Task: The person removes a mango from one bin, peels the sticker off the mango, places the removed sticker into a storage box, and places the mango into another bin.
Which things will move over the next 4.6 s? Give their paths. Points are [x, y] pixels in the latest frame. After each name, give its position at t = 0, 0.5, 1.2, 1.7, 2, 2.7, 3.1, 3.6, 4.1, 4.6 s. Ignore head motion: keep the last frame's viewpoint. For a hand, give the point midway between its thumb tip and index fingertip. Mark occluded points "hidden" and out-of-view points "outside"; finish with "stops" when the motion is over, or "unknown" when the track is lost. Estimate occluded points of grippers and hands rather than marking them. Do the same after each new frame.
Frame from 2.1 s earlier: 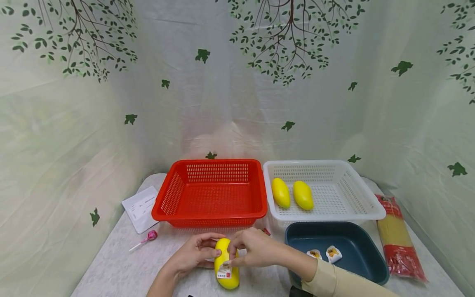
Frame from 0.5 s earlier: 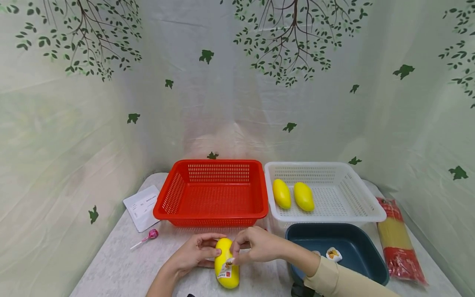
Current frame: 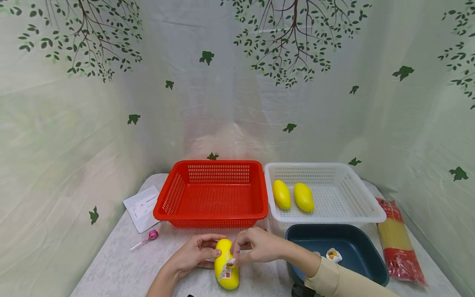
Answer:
white and orange fruit sticker: [228, 268] [229, 267] [230, 268] [234, 263] [247, 256] [288, 246] [311, 247] [338, 253] [353, 257] [355, 260]
right hand: [229, 262] [228, 260] [229, 258] [233, 255] [245, 249] [286, 241] [309, 241] [332, 244] [343, 249] [343, 253]

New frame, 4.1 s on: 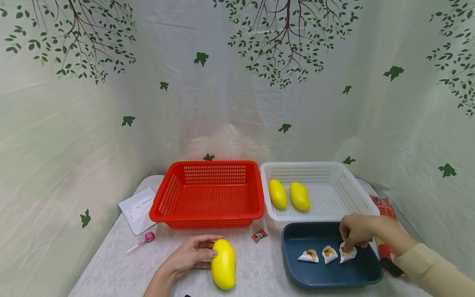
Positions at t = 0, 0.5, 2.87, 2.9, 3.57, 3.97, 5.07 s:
yellow mango: [223, 264] [224, 264] [224, 263] [225, 263] [223, 263] [220, 260] [222, 241]
left hand: [214, 245] [214, 245] [215, 244] [215, 243] [215, 243] [212, 240] [215, 222]

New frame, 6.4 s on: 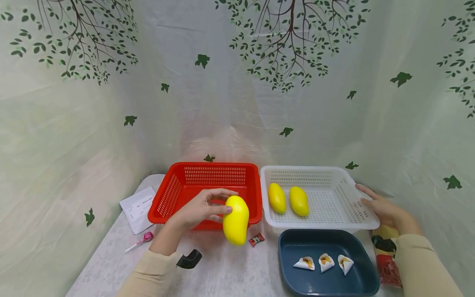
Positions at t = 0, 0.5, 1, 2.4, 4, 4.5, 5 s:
yellow mango: [236, 220] [249, 205] [266, 191] [315, 178] hidden hidden hidden
left hand: [228, 203] [241, 188] [258, 175] [309, 165] unknown
right hand: [351, 190] [356, 196] [359, 204] [362, 207] stops

